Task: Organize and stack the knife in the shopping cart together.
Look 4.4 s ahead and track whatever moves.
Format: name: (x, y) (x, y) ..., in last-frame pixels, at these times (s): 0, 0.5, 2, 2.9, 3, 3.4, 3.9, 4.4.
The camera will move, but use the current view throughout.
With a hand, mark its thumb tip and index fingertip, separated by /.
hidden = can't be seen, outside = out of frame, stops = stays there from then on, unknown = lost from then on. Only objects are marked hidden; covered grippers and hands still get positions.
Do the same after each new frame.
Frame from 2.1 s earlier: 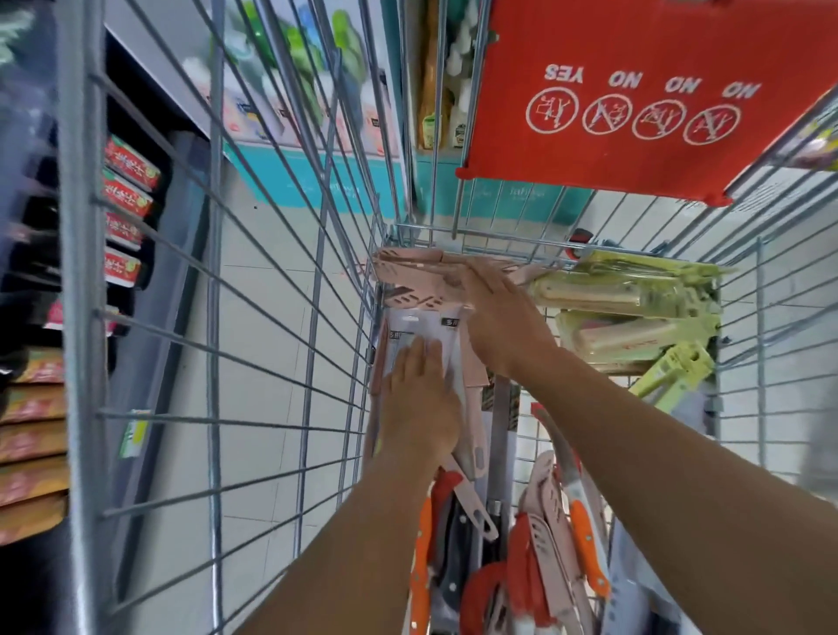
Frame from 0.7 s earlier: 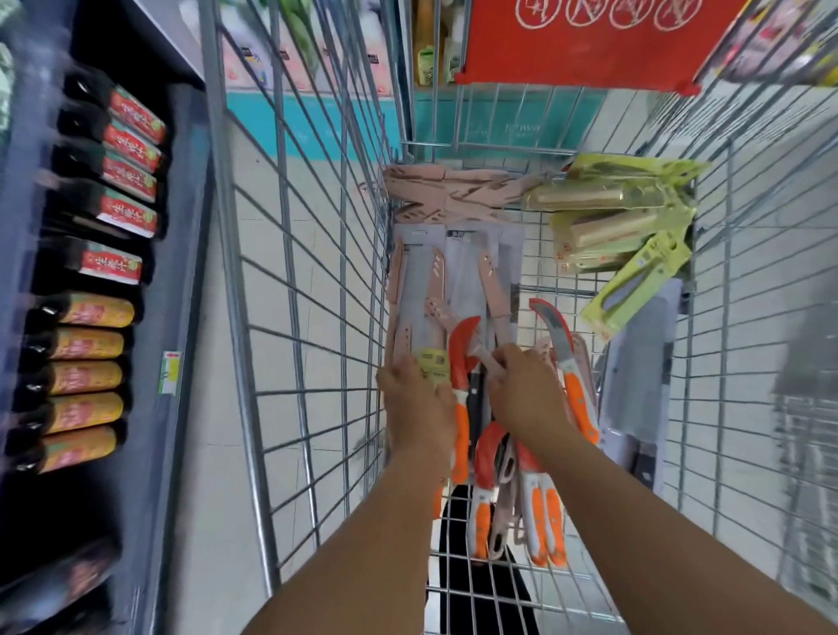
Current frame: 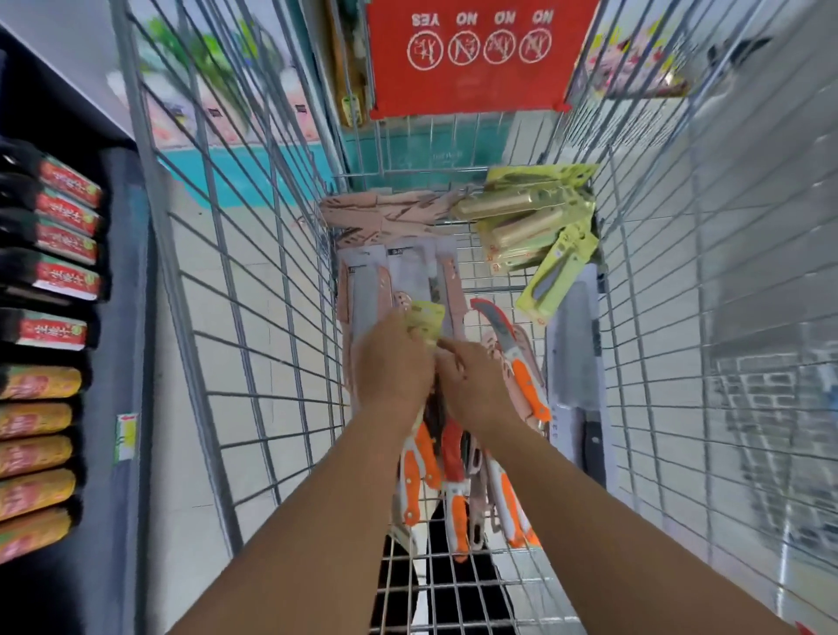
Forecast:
yellow-green packaged peeler: (557, 272) (557, 272) (549, 254) (542, 256) (539, 253) (538, 254) (546, 252) (546, 252)
yellow-green packaged fruit knife: (419, 327) (525, 266) (547, 194) stops
left hand: (405, 325)/(407, 323) (523, 283)/(506, 270) (517, 219)/(500, 189) (493, 283)/(479, 242) (489, 291)/(476, 251) (480, 306)/(475, 265) (448, 381)/(406, 347) (396, 402)/(369, 382)
right hand: (440, 345)/(425, 362) (552, 244)/(543, 262) (538, 254)/(542, 274) (539, 255)/(578, 248) (542, 245)/(570, 231) (546, 264)/(575, 218) (479, 348)/(489, 308) (457, 375)/(457, 372)

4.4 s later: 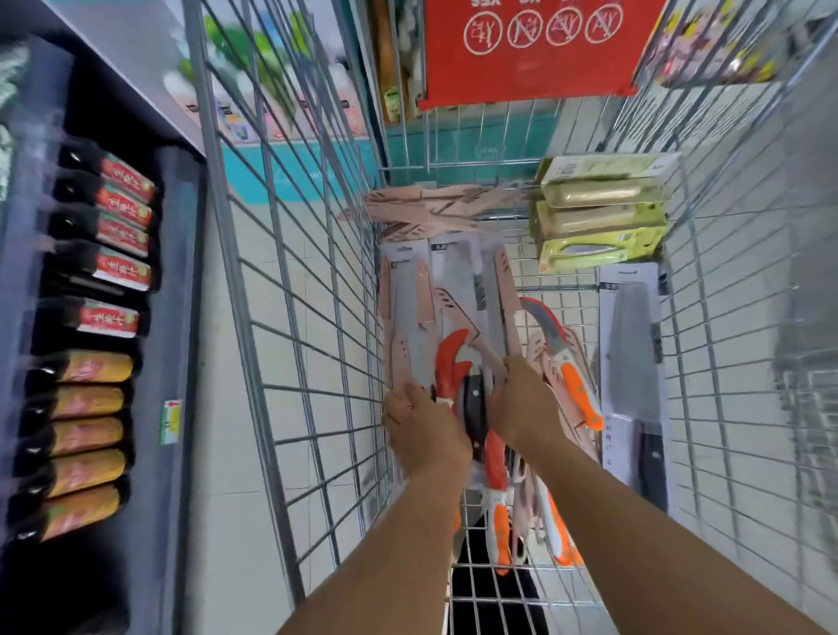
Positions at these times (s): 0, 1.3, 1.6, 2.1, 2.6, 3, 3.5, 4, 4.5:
packaged black-handled kitchen knife: (405, 321) (405, 321) (405, 321) (405, 321) (410, 346) (421, 353) (428, 355) (422, 396) (492, 395)
bunch of packaged black-handled knives: (461, 314) (461, 314) (461, 314) (461, 314) (461, 314) (480, 342) (485, 338) (481, 368) (476, 368)
pink sheathed knife: (474, 338) (434, 211) (421, 201) (432, 207) stops
left hand: (437, 403)/(409, 381) (435, 298)/(419, 279) (447, 351)/(417, 333) (452, 401)/(414, 395) (438, 416)/(419, 405) (439, 432)/(432, 415) (432, 450)/(427, 438) (424, 466)/(413, 452) (501, 469)/(497, 452)
right hand: (501, 378)/(502, 374) (486, 213)/(457, 191) (485, 208)/(454, 184) (489, 377)/(491, 358) (469, 423)/(485, 406) (486, 422)/(504, 423) (484, 432)/(503, 418) (502, 442)/(527, 449) (509, 425)/(533, 376)

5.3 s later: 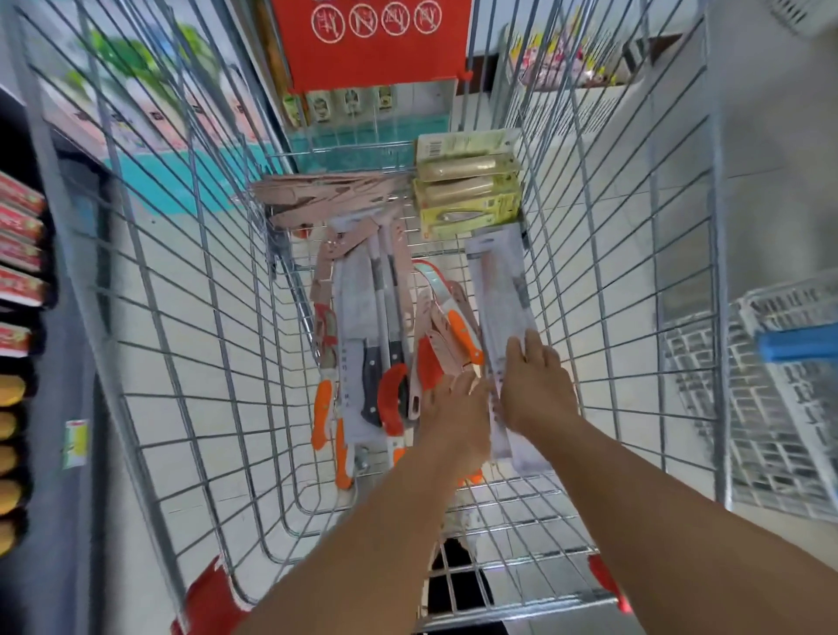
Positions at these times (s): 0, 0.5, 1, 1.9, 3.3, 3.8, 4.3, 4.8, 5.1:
orange-handled curved knife: (450, 312) (443, 305) (415, 326) (431, 333) stops
orange-handled knife with red sheath: (432, 380) (458, 438) (428, 442) (431, 426) (436, 433) stops
bunch of pink sheathed knives: (443, 338) (428, 320) (389, 338) (419, 356) (403, 324) (341, 204) (310, 190) (320, 192) (320, 192)
pink sheathed knife: (323, 268) (323, 268) (323, 268) (323, 268) (323, 268) (323, 268) (323, 268) (316, 259) (305, 250)
left hand: (472, 421)/(488, 366) (472, 368)/(481, 325) (426, 386)/(438, 358) (393, 396)/(391, 380) (384, 350)/(380, 355) (343, 269)/(333, 258) (314, 287)/(301, 260) (306, 288)/(294, 262) (303, 274)/(305, 264)
right hand: (501, 387)/(517, 330) (492, 367)/(489, 311) (468, 354)/(479, 313) (447, 370)/(446, 376) (419, 363)/(413, 360) (388, 223)/(370, 206) (353, 184)/(309, 160) (370, 228)/(351, 213) (375, 224)/(353, 208)

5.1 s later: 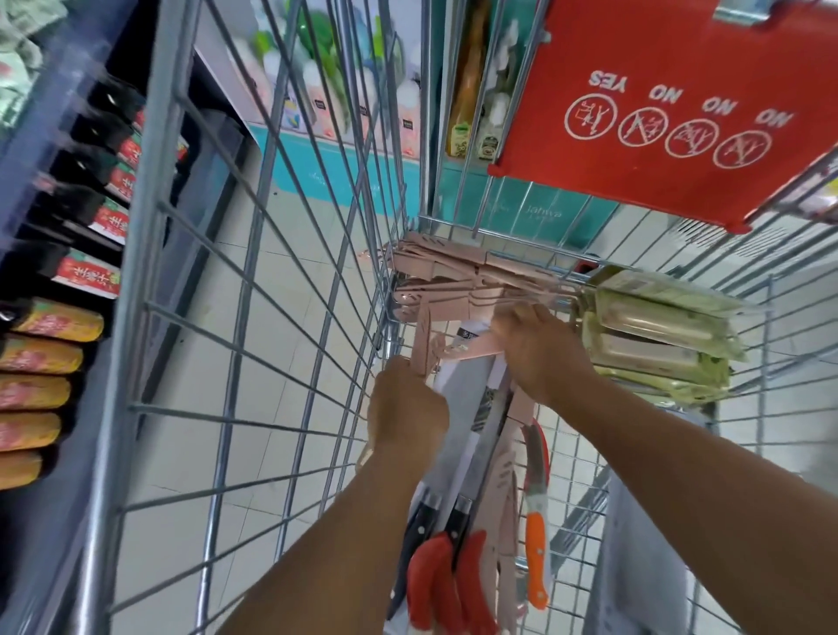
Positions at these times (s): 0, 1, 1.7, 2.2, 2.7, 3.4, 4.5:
bunch of packaged black-handled knives: (461, 445) (461, 445) (461, 445) (461, 445) (461, 445) (461, 445) (449, 476)
pink sheathed knife: (479, 346) (463, 313) (464, 319) (464, 319) hidden hidden hidden
pink sheathed knife: (422, 343) (431, 358) (427, 378) (427, 378) (446, 313) (456, 309) (465, 310)
pink sheathed knife: (520, 399) (520, 399) (505, 395) (512, 365) (472, 303) (467, 299) (475, 297)
left hand: (411, 388)/(417, 373) (423, 387)/(418, 345) (393, 429)/(391, 396) (393, 401)/(403, 395) (471, 347)/(474, 339) (430, 469)/(394, 411) (412, 551)/(410, 514)
right hand: (516, 345)/(496, 313) (486, 306)/(488, 308) (504, 431)/(520, 423) (516, 398)/(510, 410) (479, 339)/(470, 350) (500, 334)/(506, 277) (465, 498)/(478, 495)

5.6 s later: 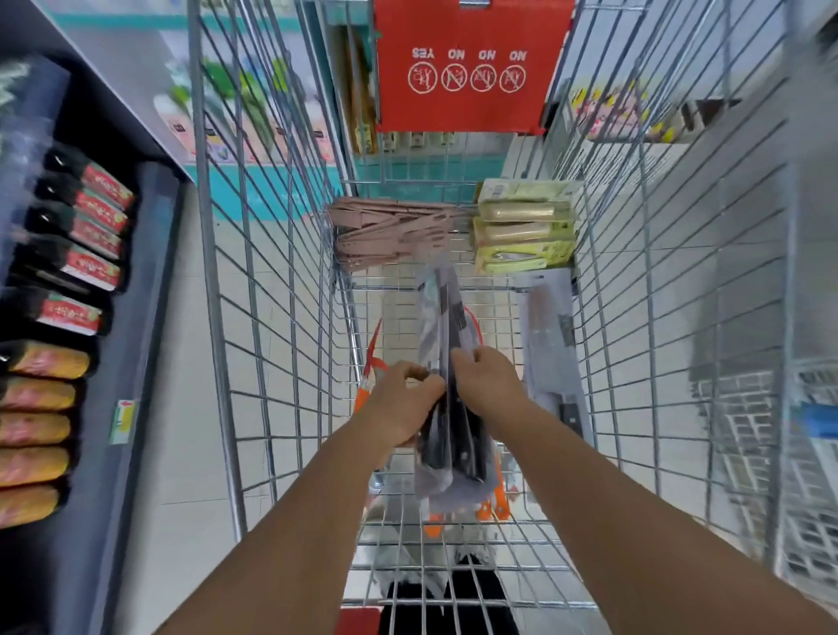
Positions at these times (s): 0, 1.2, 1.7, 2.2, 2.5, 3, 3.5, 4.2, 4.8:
bunch of packaged black-handled knives: (449, 380) (555, 372) (542, 373) (523, 372) (512, 372) stops
orange-handled curved knife: (462, 350) (462, 350) (462, 350) (462, 350) (462, 350) (462, 350) (454, 356) (403, 373) (363, 383)
orange-handled curved knife: hidden (365, 392) (365, 392) (365, 392) (369, 380) (365, 403) (361, 419) (372, 376) (349, 392)
orange-handled curved knife: hidden (376, 423) (376, 423) (376, 423) (379, 390) (377, 406) (376, 433) (383, 388) (372, 416)
orange-handled knife with red sheath: (426, 464) (426, 464) (426, 464) (426, 464) (426, 464) (426, 464) (432, 412) (426, 460) (426, 460)
orange-handled knife with red sheath: (468, 453) (468, 453) (468, 453) (468, 453) (452, 436) (446, 441) (443, 433) (443, 433) (450, 439)
left hand: (441, 375)/(438, 373) (485, 420)/(496, 378) (472, 436)/(477, 412) (421, 422)/(425, 371) (387, 441)/(373, 387) (370, 444)/(364, 419) (466, 443)/(430, 425) (378, 395)/(362, 399) (383, 430)/(389, 399)
right hand: (461, 356)/(461, 356) (537, 395)/(580, 349) (516, 400)/(575, 353) (500, 406)/(519, 354) (425, 419)/(454, 367) (417, 433)/(462, 374) (461, 391)/(474, 385) (405, 410)/(424, 424) (456, 435)/(464, 410)

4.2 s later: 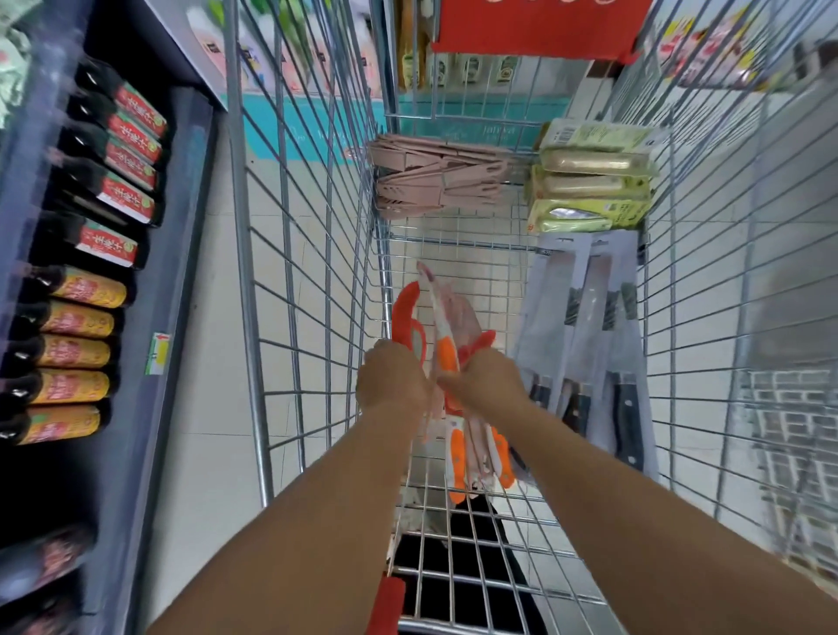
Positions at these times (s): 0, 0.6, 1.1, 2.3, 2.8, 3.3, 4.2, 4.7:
orange-handled curved knife: (441, 334) (396, 340) (409, 345) (405, 326) (404, 334) (403, 341) hidden hidden
orange-handled curved knife: (405, 334) (380, 349) (377, 373) (380, 333) (379, 337) (377, 354) stops
orange-handled curved knife: (415, 347) (401, 375) (390, 396) (390, 396) (390, 396) (390, 396) hidden hidden
orange-handled knife with red sheath: (456, 426) (456, 426) (462, 411) (398, 339) (395, 338) (390, 363) stops
orange-handled knife with red sheath: (490, 419) (486, 410) (499, 402) (409, 348) (406, 338) (400, 354) stops
pink sheathed knife: (449, 331) (449, 331) (449, 331) (446, 339) (447, 344) (446, 327) (423, 231) (422, 205)
pink sheathed knife: (465, 327) (465, 327) (465, 327) (451, 344) (464, 345) (466, 319) (445, 130) (424, 118)
left hand: (411, 355)/(393, 356) (413, 391)/(421, 360) (475, 406)/(458, 380) (412, 370)/(424, 337) (416, 373)/(419, 348) (443, 375)/(431, 343) (460, 265)/(451, 250) (461, 208)/(461, 200)
right hand: (438, 374)/(458, 390) (490, 404)/(500, 379) (482, 401)/(499, 390) (446, 369)/(437, 368) (476, 391)/(476, 361) (480, 366)/(485, 367) (469, 205)/(463, 203) (463, 198)/(447, 162)

